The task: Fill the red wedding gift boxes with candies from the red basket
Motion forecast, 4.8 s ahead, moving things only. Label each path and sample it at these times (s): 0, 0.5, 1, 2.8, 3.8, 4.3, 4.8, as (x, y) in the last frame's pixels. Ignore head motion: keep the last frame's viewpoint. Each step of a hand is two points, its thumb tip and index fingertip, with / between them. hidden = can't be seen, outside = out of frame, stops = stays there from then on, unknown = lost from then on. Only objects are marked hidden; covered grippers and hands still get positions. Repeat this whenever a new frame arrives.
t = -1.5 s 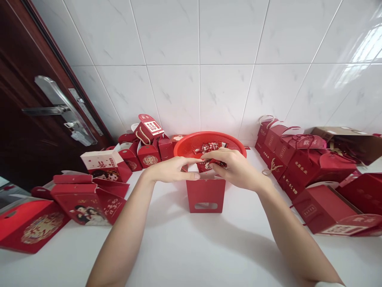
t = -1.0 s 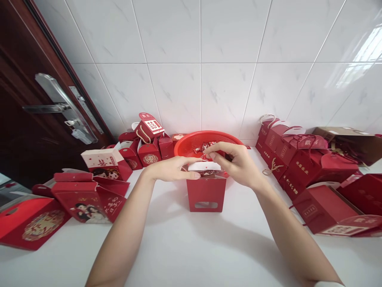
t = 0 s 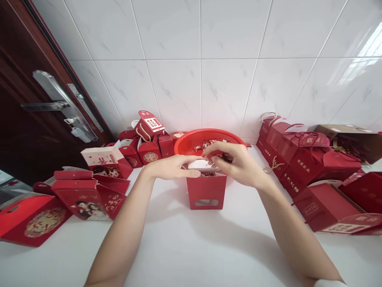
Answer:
red gift box with bride and groom picture: (83, 201) (83, 201) (83, 201) (83, 201) (83, 201) (90, 204) (140, 200)
left hand: (202, 173)/(209, 163) (201, 164)/(207, 167) (200, 181)/(209, 165) (211, 162)/(208, 162) unknown
right hand: (216, 160)/(205, 161) (205, 161)/(198, 159) (219, 157)/(216, 142) unknown

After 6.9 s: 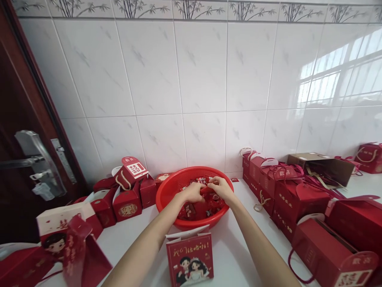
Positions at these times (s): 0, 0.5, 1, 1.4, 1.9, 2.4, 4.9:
bunch of red and gold candy packets: (207, 191) (207, 182) (212, 183) (213, 183) (212, 187) (218, 181) (215, 185)
left hand: (202, 202)/(209, 195) (204, 189)/(209, 179) (206, 175)/(202, 180) (206, 173)/(206, 176) (208, 175)/(209, 175) (211, 217)/(220, 210) (191, 207)/(191, 199)
right hand: (206, 183)/(209, 184) (209, 175)/(212, 181) (214, 173)/(219, 175) (212, 176)/(214, 176) (211, 179)/(213, 177) (219, 175)/(222, 175) (215, 176)/(217, 175)

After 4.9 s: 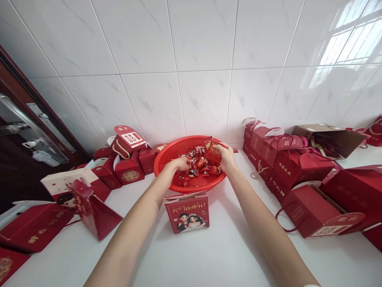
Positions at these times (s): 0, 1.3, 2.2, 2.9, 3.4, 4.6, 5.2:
bunch of red and gold candy packets: (213, 154) (211, 154) (211, 154) (211, 153) (210, 144) (208, 176) (197, 176)
left hand: (189, 174)/(189, 168) (193, 151)/(196, 149) (205, 169)/(204, 167) (197, 174)/(204, 169) (187, 147)/(184, 144) (184, 194)/(188, 193) (182, 208)/(191, 183)
right hand: (213, 145)/(215, 145) (210, 147)/(212, 145) (211, 147)/(213, 145) (211, 147)/(214, 146) (209, 137)/(206, 136) (197, 171)/(197, 168) (190, 174)/(184, 176)

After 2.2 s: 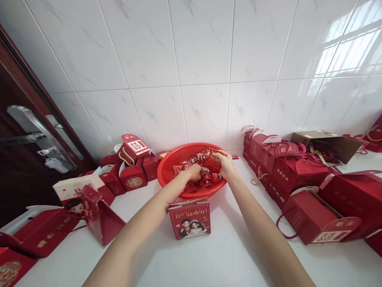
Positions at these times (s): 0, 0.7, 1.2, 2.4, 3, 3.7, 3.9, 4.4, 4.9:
red gift box with bride and groom picture: (190, 219) (190, 219) (190, 219) (194, 215) (196, 215) (195, 215) (196, 216) (196, 216) (200, 216)
bunch of red and gold candy packets: (212, 160) (212, 160) (211, 152) (209, 181) (199, 181) (191, 185) (187, 192) (191, 199) (196, 199)
left hand: (207, 175)/(205, 173) (199, 180)/(205, 176) (189, 154)/(187, 152) (186, 199)/(190, 198) (185, 212)/(194, 189) (186, 213)/(195, 188) (185, 214)/(195, 184) (187, 215)/(196, 185) (190, 217)/(199, 186)
right hand: (212, 154)/(214, 152) (212, 154)/(214, 153) (209, 145)/(207, 144) (199, 176)/(199, 173) (192, 179)/(187, 181) (183, 188)/(177, 182) (184, 203)/(180, 192) (197, 197)/(190, 201) (204, 194)/(201, 202)

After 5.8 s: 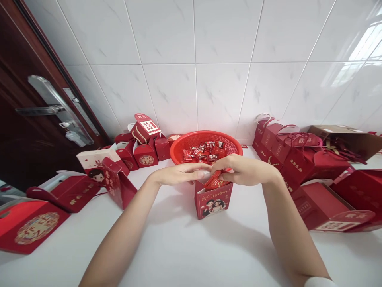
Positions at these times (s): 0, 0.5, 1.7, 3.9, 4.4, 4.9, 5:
red gift box with bride and groom picture: (213, 199) (211, 199) (206, 171) hidden hidden hidden hidden
red floral gift box with gold characters: (118, 184) (118, 184) (118, 184) (118, 184) (118, 184) (120, 185) (133, 188)
left hand: (207, 177)/(215, 170) (200, 182)/(214, 168) (193, 147)/(188, 139) (203, 165)/(206, 165) (134, 144)/(125, 135) (126, 167)/(140, 155) (137, 169)/(153, 157)
right hand: (222, 177)/(212, 184) (216, 182)/(198, 180) (219, 151)/(211, 136) unknown

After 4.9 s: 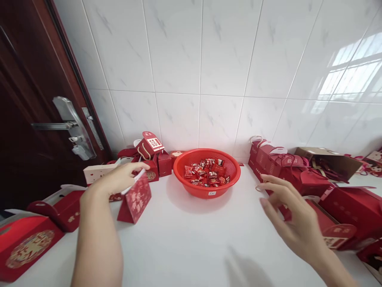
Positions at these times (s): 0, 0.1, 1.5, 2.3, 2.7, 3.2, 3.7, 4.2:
red floral gift box with gold characters: (136, 197) (149, 199) (198, 206) stops
left hand: (137, 181)/(149, 170) (148, 183)/(162, 172) (199, 191)/(203, 181) (209, 181)/(210, 171) (208, 165)/(208, 159) (209, 161)/(207, 156) (210, 167)/(210, 156) (211, 166)/(211, 155)
right hand: (264, 200)/(260, 190) (242, 192)/(237, 183) (219, 189)/(213, 186) (213, 182)/(215, 177) (213, 160)/(214, 165) (215, 156)/(214, 160) (211, 163)/(214, 164) (212, 164)/(214, 164)

